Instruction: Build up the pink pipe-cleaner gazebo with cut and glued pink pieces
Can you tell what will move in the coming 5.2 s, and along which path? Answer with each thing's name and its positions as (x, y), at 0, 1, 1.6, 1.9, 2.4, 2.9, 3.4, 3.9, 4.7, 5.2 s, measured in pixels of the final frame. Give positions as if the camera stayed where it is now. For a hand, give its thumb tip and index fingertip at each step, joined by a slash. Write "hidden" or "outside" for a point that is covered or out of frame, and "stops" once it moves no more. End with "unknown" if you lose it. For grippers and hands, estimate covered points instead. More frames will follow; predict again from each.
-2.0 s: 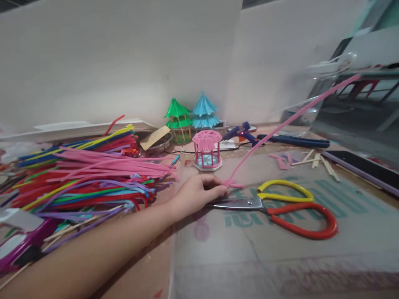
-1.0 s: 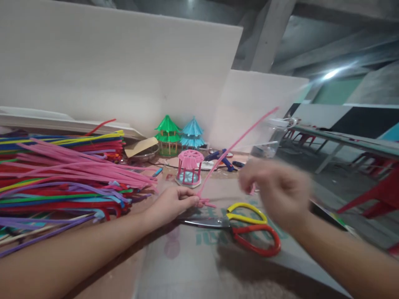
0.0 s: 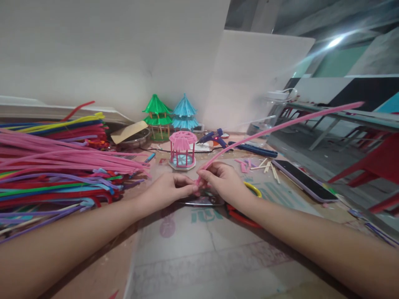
long pink pipe cleaner: (274, 129) (236, 129) (213, 141) (214, 136) (211, 125) (214, 128) (204, 127) (198, 132) (195, 129) (200, 126)
scissors with red and yellow handles: (223, 203) (223, 203) (223, 203) (223, 203) (223, 203) (223, 203) (223, 203) (224, 203) (233, 175) (230, 180)
left hand: (200, 188)/(199, 196) (198, 183)/(197, 188) (198, 183)/(197, 192) (198, 183)/(198, 191) (199, 184)/(197, 191) (199, 186)/(198, 191) (199, 186)/(193, 190) (198, 184)/(192, 188) (198, 186)/(189, 186) (195, 185)/(193, 187)
right hand: (196, 171)/(199, 176) (192, 179)/(196, 178) (192, 177)/(198, 180) (192, 178)/(197, 180) (193, 179)/(196, 179) (191, 180)/(197, 181) (208, 190)/(207, 186) (247, 202)/(214, 195) (243, 192)/(231, 185) (236, 196)/(229, 189)

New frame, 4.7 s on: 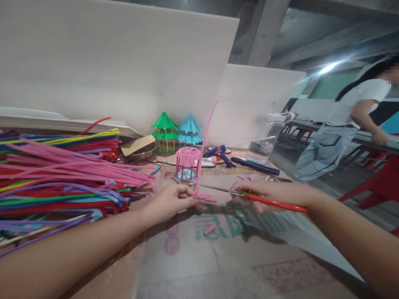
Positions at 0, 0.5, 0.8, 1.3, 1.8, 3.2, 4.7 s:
long pink pipe cleaner: (203, 146) (208, 144) (208, 148) (208, 149) (205, 150) (211, 175) (223, 149)
scissors with red and yellow handles: (239, 193) (237, 197) (236, 199) (236, 199) (236, 200) (229, 220) (229, 220)
left hand: (205, 202)/(195, 201) (202, 201)/(199, 202) (204, 201)/(200, 204) (203, 202)/(201, 205) (203, 199)/(199, 203) (200, 192)/(198, 197) (194, 190)/(191, 201)
right hand: (249, 210)/(236, 202) (242, 213)/(235, 206) (240, 215)/(237, 207) (240, 216)/(236, 209) (239, 214)/(237, 214) (219, 186)/(224, 192) (206, 183)/(208, 182)

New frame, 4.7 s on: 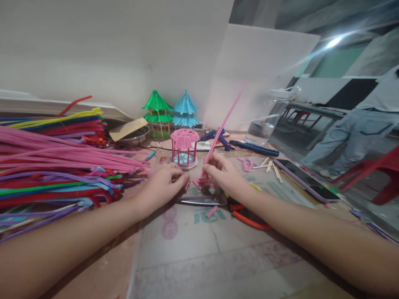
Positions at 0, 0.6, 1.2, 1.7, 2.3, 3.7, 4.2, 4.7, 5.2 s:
long pink pipe cleaner: (221, 129) (216, 133) (215, 135) (206, 129) (202, 132) (209, 130) (204, 135) (207, 131) (202, 142)
left hand: (189, 174)/(187, 185) (198, 185)/(198, 187) (194, 172)/(193, 178) (195, 177)/(196, 183) (196, 178)/(195, 186) stops
right hand: (202, 167)/(204, 166) (200, 167)/(202, 165) (192, 174)/(194, 173) (191, 174)/(194, 173) (192, 171)/(196, 173) (193, 173)/(198, 172) (192, 172)/(197, 171) (191, 174)/(196, 172) (228, 203)/(217, 194)

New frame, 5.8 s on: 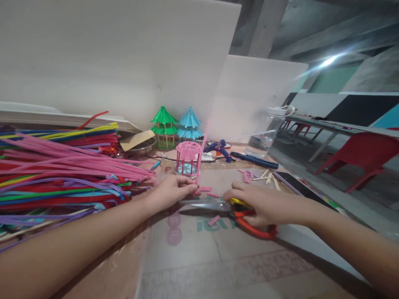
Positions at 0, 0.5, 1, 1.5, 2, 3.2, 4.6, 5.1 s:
long pink pipe cleaner: (203, 145) (205, 151) (207, 139) (204, 147) (203, 144) hidden (222, 172) (205, 146)
scissors with red and yellow handles: (231, 207) (247, 184) (234, 187) (234, 188) (233, 188) (234, 201) (227, 210) (227, 210)
left hand: (199, 188)/(198, 192) (198, 187)/(199, 193) (198, 188)/(200, 193) (198, 188)/(201, 191) (199, 188)/(199, 192) (195, 184)/(195, 190) (195, 180)/(192, 183) (198, 180)/(195, 184)
right hand: (245, 217)/(224, 207) (249, 197)/(238, 183) (233, 201)/(225, 188) (233, 201)/(228, 193) (232, 202)/(232, 197) (240, 217)/(233, 209) (212, 164)/(219, 172) (200, 177)/(201, 180)

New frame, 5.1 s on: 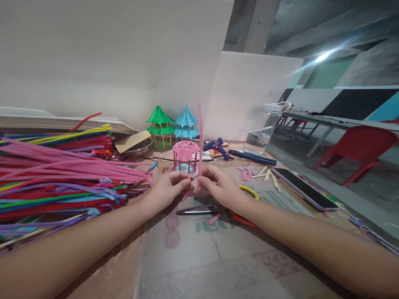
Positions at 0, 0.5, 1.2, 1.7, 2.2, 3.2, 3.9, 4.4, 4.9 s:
long pink pipe cleaner: (201, 145) (208, 143) (207, 145) (209, 143) (208, 144) (203, 151) (196, 152) (196, 150) (198, 149)
scissors with red and yellow handles: (224, 210) (224, 210) (224, 210) (224, 210) (224, 210) (224, 210) (225, 206) (250, 185) (240, 181)
left hand: (195, 181)/(193, 185) (194, 186)/(196, 190) (196, 188)/(195, 194) (196, 187)/(196, 191) (197, 189)/(196, 195) (197, 190)/(196, 196) (197, 188)/(194, 193) stops
right hand: (197, 178)/(199, 181) (195, 178)/(199, 179) (196, 177)/(198, 178) (196, 177)/(200, 179) (197, 178)/(200, 180) (208, 187)/(204, 183) (247, 210)/(214, 199) (250, 199)/(228, 189) (239, 195)/(229, 182)

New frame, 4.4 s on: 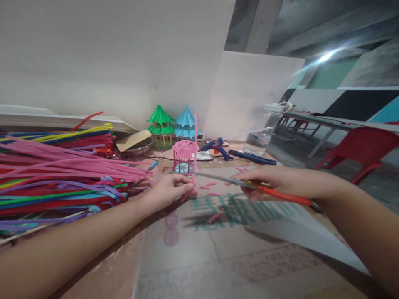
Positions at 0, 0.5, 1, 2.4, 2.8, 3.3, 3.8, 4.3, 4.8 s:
long pink pipe cleaner: (196, 149) (198, 148) (196, 146) (197, 150) (198, 149) (206, 175) (198, 179) (217, 153) (216, 154)
scissors with red and yellow handles: (248, 184) (239, 181) (234, 186) (234, 188) (233, 199) (223, 210) stops
short pink pipe cleaner piece: hidden hidden hidden hidden (191, 188) (198, 198) stops
left hand: (196, 187)/(193, 191) (197, 187)/(194, 192) (196, 187)/(194, 193) (197, 188)/(195, 195) (193, 185)/(193, 188) (192, 176)/(188, 179) (193, 175)/(188, 183) (193, 176)/(190, 182) (196, 187)/(196, 191)
right hand: (249, 198)/(227, 188) (238, 194)/(229, 182) (232, 200)/(228, 192) (234, 201)/(237, 198) (235, 215)/(232, 207) (227, 211)/(216, 206) (205, 177)/(203, 179) (202, 174)/(198, 175) (199, 176)/(200, 173)

